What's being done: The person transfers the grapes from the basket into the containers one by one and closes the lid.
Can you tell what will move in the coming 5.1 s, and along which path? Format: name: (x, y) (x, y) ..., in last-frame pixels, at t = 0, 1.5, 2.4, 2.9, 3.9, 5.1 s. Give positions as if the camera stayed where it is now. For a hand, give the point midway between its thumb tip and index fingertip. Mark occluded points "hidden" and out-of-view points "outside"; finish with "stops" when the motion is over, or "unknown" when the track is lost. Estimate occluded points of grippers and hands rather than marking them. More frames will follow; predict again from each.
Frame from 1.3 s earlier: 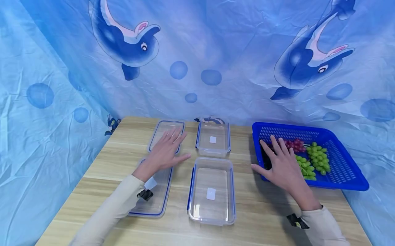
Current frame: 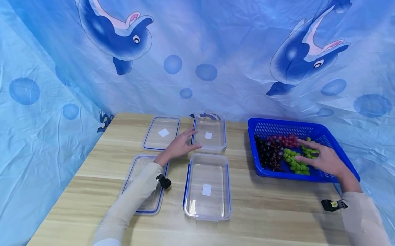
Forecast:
green grape bunch: (296, 162) (295, 160) (298, 157) (297, 148) (268, 125) (215, 122)
right hand: (296, 150) (290, 159) (298, 155) (300, 144) (270, 119) (214, 116)

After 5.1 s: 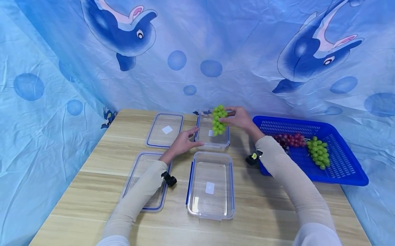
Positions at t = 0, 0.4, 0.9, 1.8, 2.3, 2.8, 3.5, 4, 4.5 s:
green grape bunch: (219, 120) (211, 124) (207, 129) (207, 131) stops
right hand: (218, 114) (209, 119) (205, 126) (204, 129) (209, 121) (226, 109) (294, 114) (318, 128) (320, 139)

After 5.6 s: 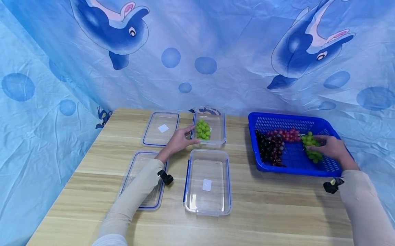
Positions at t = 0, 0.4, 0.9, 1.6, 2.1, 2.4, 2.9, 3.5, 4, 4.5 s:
green grape bunch: (312, 147) (312, 147) (312, 147) (315, 143) (313, 134) (306, 128) (286, 114) (255, 110) (233, 112) (221, 118)
right hand: (311, 143) (311, 144) (312, 145) (317, 142) (316, 134) (309, 126) (289, 113) (255, 107) (232, 109) (220, 113)

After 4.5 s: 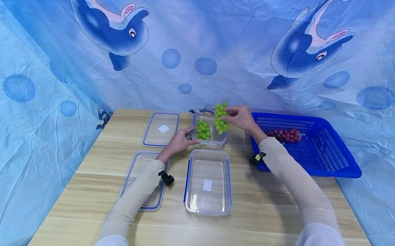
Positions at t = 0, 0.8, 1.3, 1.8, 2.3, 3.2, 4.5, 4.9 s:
green grape bunch: (221, 118) (217, 126) (216, 129) stops
right hand: (220, 114) (214, 123) (212, 125) (212, 127) (216, 123) (276, 108) (289, 133) (287, 138)

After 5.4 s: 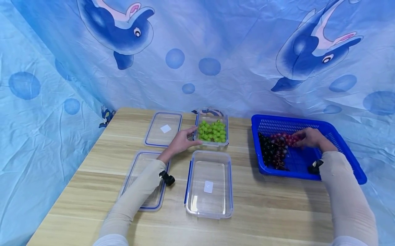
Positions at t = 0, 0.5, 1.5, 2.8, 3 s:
red grape bunch: (288, 139) (291, 136) (297, 128) (255, 103) (246, 102)
right hand: (293, 142) (297, 137) (306, 127) (262, 102) (252, 100)

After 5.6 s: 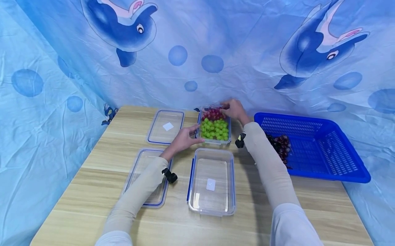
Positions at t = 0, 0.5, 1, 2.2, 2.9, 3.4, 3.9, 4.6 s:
small clear lid with blue rim: (166, 127) (166, 127) (166, 127) (166, 127) (166, 127) (166, 127) (165, 127) (168, 118)
left hand: (199, 132) (199, 133) (199, 132) (155, 107) (146, 118) (145, 123) (145, 126) (146, 119)
right hand: (217, 107) (219, 107) (226, 100) (189, 110) (176, 123) (175, 126) (175, 127) (180, 119)

